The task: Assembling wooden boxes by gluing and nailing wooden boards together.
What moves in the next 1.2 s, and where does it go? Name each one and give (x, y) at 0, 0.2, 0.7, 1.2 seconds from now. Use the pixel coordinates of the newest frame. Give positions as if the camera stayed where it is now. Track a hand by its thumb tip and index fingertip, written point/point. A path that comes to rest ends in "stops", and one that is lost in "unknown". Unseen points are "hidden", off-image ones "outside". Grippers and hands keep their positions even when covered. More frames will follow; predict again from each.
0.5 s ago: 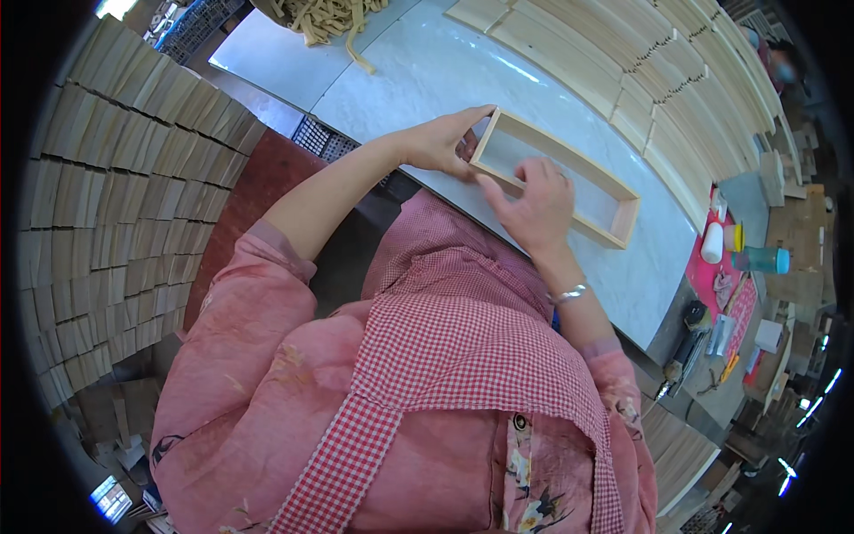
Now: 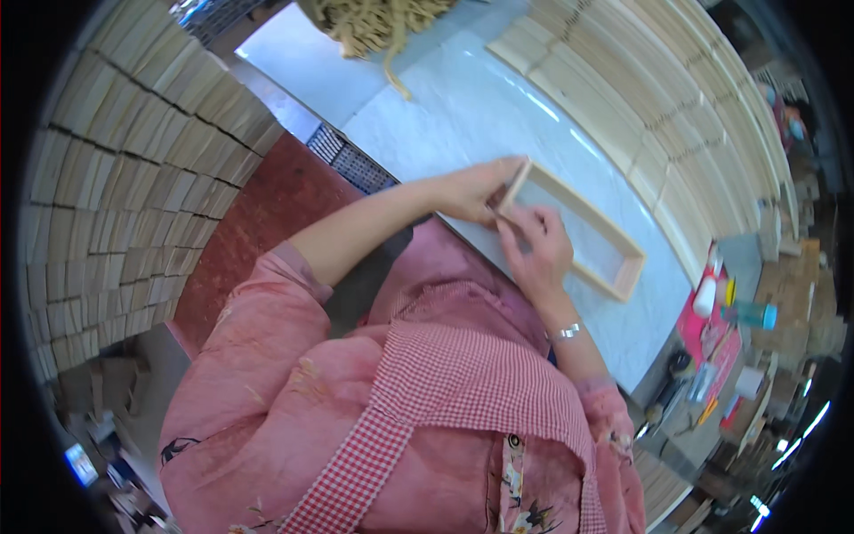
tan fabric strip: (390, 72) (390, 72) (398, 67) (575, 136)
left hand: (498, 223)/(525, 166) (503, 227)/(524, 174) (500, 240)/(515, 214) (495, 226)/(523, 149)
right hand: (504, 225)/(515, 219) (506, 219)/(505, 198) (418, 100)/(424, 98) (568, 141)/(570, 146)

